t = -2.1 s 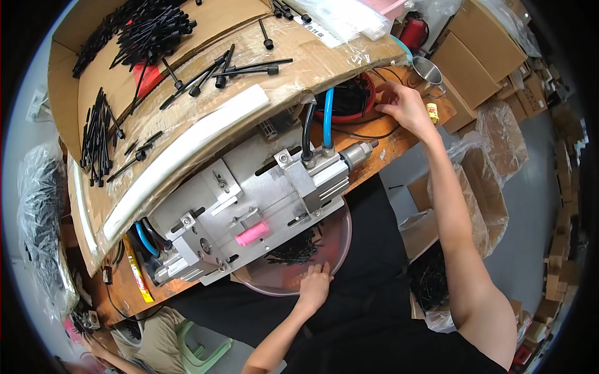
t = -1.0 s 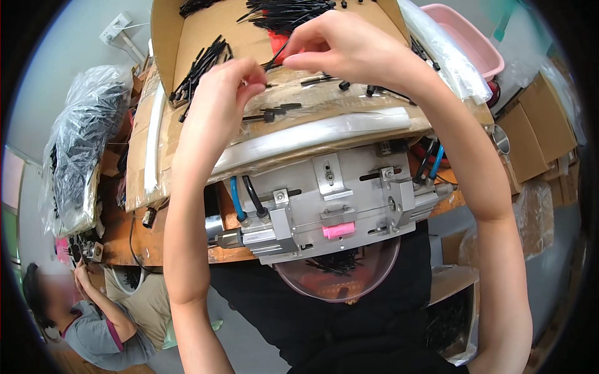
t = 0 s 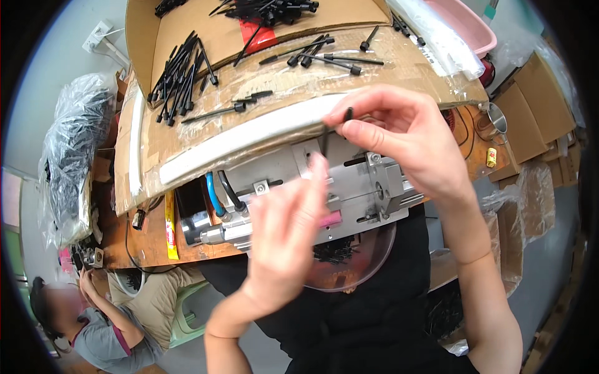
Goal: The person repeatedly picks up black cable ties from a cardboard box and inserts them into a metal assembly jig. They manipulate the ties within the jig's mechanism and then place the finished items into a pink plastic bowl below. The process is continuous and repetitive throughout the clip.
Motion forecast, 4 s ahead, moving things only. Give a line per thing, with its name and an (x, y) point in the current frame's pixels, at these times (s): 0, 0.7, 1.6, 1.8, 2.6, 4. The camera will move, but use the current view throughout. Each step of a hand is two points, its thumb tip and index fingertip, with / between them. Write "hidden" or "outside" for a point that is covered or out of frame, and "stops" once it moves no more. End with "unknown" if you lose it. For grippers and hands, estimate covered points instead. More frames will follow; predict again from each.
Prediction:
black plastic stem with cap: (324, 143) (358, 195) (370, 221) (368, 228) (333, 199) hidden
small black brush tip: (348, 116) (356, 159) (370, 193) (360, 208) (322, 188) hidden
black plastic stem with cap: (255, 97) (255, 97) (255, 97) (255, 97) (255, 97) (303, 90)
left hand: (314, 209)/(322, 158) (313, 247)/(345, 219) (327, 271)/(355, 249) (341, 282)/(358, 256) (332, 252)/(328, 213) (297, 84)/(293, 78)
right hand: (345, 127)/(333, 114) (361, 155)/(342, 156) (365, 193)/(359, 189) (357, 215)/(349, 209) (388, 178)/(385, 169) (361, 49)/(363, 42)

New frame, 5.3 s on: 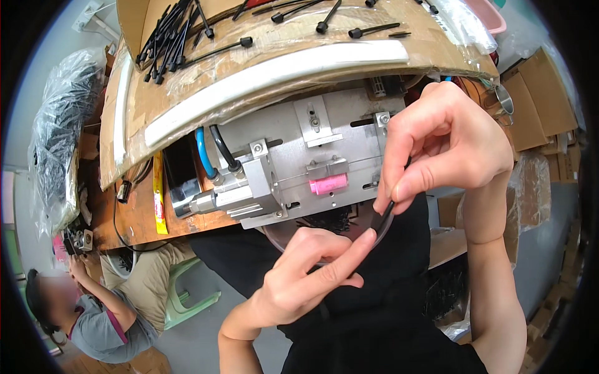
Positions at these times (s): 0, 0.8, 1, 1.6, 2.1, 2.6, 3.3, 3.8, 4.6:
black plastic stem with cap: (382, 221) (326, 163) hidden hidden hidden hidden hidden hidden hidden
black plastic stem with cap: (329, 16) (329, 16) (329, 16) (330, 98) (348, 152) (372, 209) (322, 164) hidden hidden
small black brush tip: (400, 35) (400, 35) (400, 35) (388, 66) (363, 115) (378, 179) (319, 149) hidden hidden
black plastic stem with cap: (373, 30) (373, 30) (373, 30) (373, 30) (373, 30) (373, 30) (373, 30) (373, 30) (359, 155)
left hand: (358, 281)/(369, 236) (336, 222)/(332, 177) (335, 189)/(348, 127) (313, 175)/(330, 117) (326, 210)/(348, 169) (353, 262)/(369, 223) (322, 229)/(327, 177) (296, 26)/(308, 15) (344, 204)/(360, 173)
right hand: (391, 196)/(391, 188) (422, 150)/(418, 141) (439, 63)/(432, 55) (386, 75)/(367, 44) (364, 103)/(353, 106) (368, 180)/(363, 177) (518, 137)/(512, 126) (462, 109)/(464, 106) (383, 108)/(371, 101)

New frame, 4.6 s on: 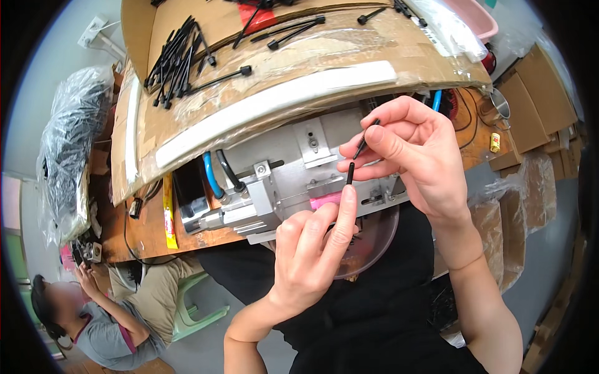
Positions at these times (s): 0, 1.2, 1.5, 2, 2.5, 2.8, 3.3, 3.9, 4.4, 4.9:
black plastic stem with cap: (350, 174) (330, 183) hidden hidden hidden hidden hidden hidden hidden hidden
small black brush tip: (367, 137) (327, 170) hidden hidden hidden hidden hidden hidden hidden hidden
long black brush wand: (220, 79) (220, 79) (229, 75) (244, 102) (249, 101) (326, 183) (326, 184) hidden hidden hidden
long black brush wand: hidden hidden hidden hidden outside (399, 48) (396, 37) (297, 56) stops
left hand: (343, 219)/(354, 190) (341, 233)/(334, 192) (247, 85)/(234, 71) (263, 111)/(246, 98) (273, 177)/(261, 140) (335, 239)/(332, 198) (333, 229)/(333, 179) (201, 77)/(210, 65) (167, 104)/(177, 92) (233, 66)/(240, 59)
right hand: (371, 129)/(360, 122) (401, 144)/(388, 133) outside (316, 28)/(298, 28) outside (451, 61)/(418, 41) (406, 77)/(401, 63) (256, 23)/(259, 22) (243, 55)/(237, 52) (254, 44)/(252, 42)

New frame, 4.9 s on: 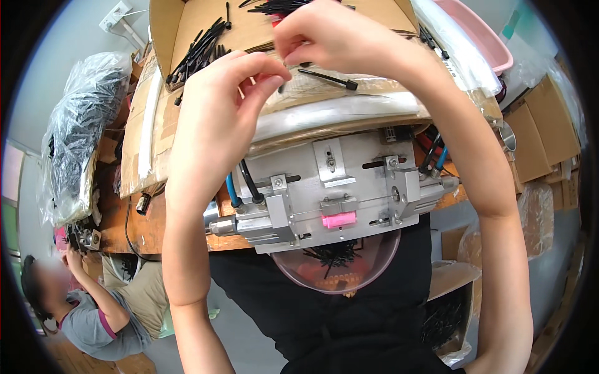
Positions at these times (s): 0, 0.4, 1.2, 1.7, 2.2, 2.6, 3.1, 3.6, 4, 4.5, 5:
black plastic stem with cap: hidden hidden (351, 99) (363, 176) (370, 206) (350, 212) (343, 204) hidden hidden hidden hidden
small black brush tip: hidden hidden (381, 73) (386, 148) (390, 178) (349, 193) (341, 190) hidden hidden hidden hidden
black plastic stem with cap: hidden hidden hidden hidden hidden hidden hidden (216, 95) (217, 87) (297, 66) (353, 151)
small black brush tip: hidden hidden hidden hidden hidden hidden hidden hidden hidden (390, 74) (387, 130)
left hand: (266, 78)/(273, 71) (221, 56)/(228, 55) (358, 112)/(340, 90) (346, 233)/(365, 198) (339, 259)/(367, 223) (341, 266)/(351, 227) (340, 254)/(343, 212) (221, 100)/(219, 83) (239, 87)/(242, 70) (298, 72)/(302, 64) (323, 209)/(347, 161)
right hand: (286, 58)/(284, 55) (248, 88)/(249, 80) (372, 79)/(371, 71) (385, 141)/(368, 140) (381, 180)/(371, 181) (380, 196)/(369, 191) (408, 200)/(401, 194) (231, 64)/(235, 55) (313, 52)/(306, 45) (397, 72)/(394, 63) (397, 128)/(382, 119)

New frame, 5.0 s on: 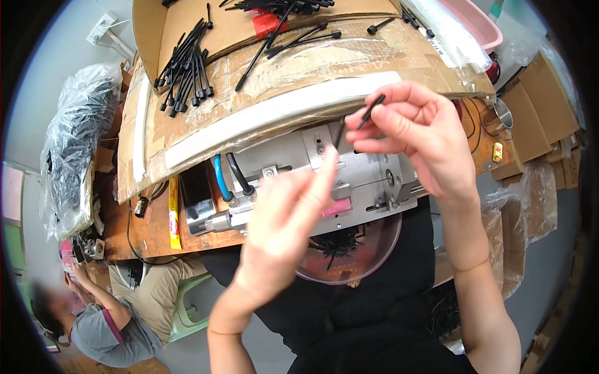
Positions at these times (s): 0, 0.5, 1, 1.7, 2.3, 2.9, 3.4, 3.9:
black plastic stem with cap: (339, 136) (355, 187) (339, 201) (332, 193) hidden hidden hidden hidden
small black brush tip: (372, 110) (371, 149) (336, 182) (333, 181) hidden hidden hidden hidden
bunch of black wands: (185, 69) (185, 69) (185, 69) (185, 69) (214, 73) (229, 56) stops
long black brush wand: hidden hidden hidden hidden hidden hidden (246, 82) (251, 95)
left hand: (314, 197)/(331, 145) (340, 236)/(352, 204) (347, 253)/(344, 215) (334, 242)/(331, 199) (183, 188)/(171, 165) (194, 90)/(193, 78) (245, 93)/(241, 86) (263, 104)/(253, 95)
right hand: (380, 106)/(365, 99) (373, 148)/(361, 139) (372, 169)/(358, 158) (313, 114)/(300, 106) (203, 86)/(206, 78) (268, 63)/(257, 53) (290, 72)/(275, 63) outside

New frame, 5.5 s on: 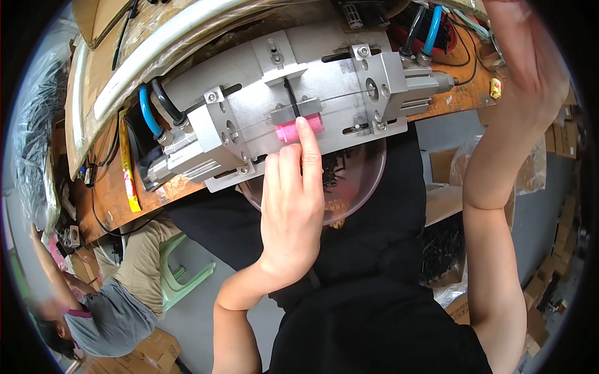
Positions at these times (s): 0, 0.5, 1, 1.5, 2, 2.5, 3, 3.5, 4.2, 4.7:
long black brush wand: (295, 108) (286, 125) (297, 127) (297, 125) (299, 126) (299, 126) (299, 126) (299, 126) hidden hidden
long black brush wand: hidden (409, 77) (193, 197) (188, 193) (175, 217) (190, 215) (298, 204) (355, 207) (360, 185) (296, 111)
left hand: (300, 177)/(305, 117) (300, 204)/(297, 143) (250, 229)/(188, 198) (244, 227)/(180, 194) (236, 237)/(164, 218) (237, 240)/(191, 219) (316, 254)/(310, 246) (335, 255)/(331, 210) (358, 260)/(346, 238) (314, 174)/(299, 119)

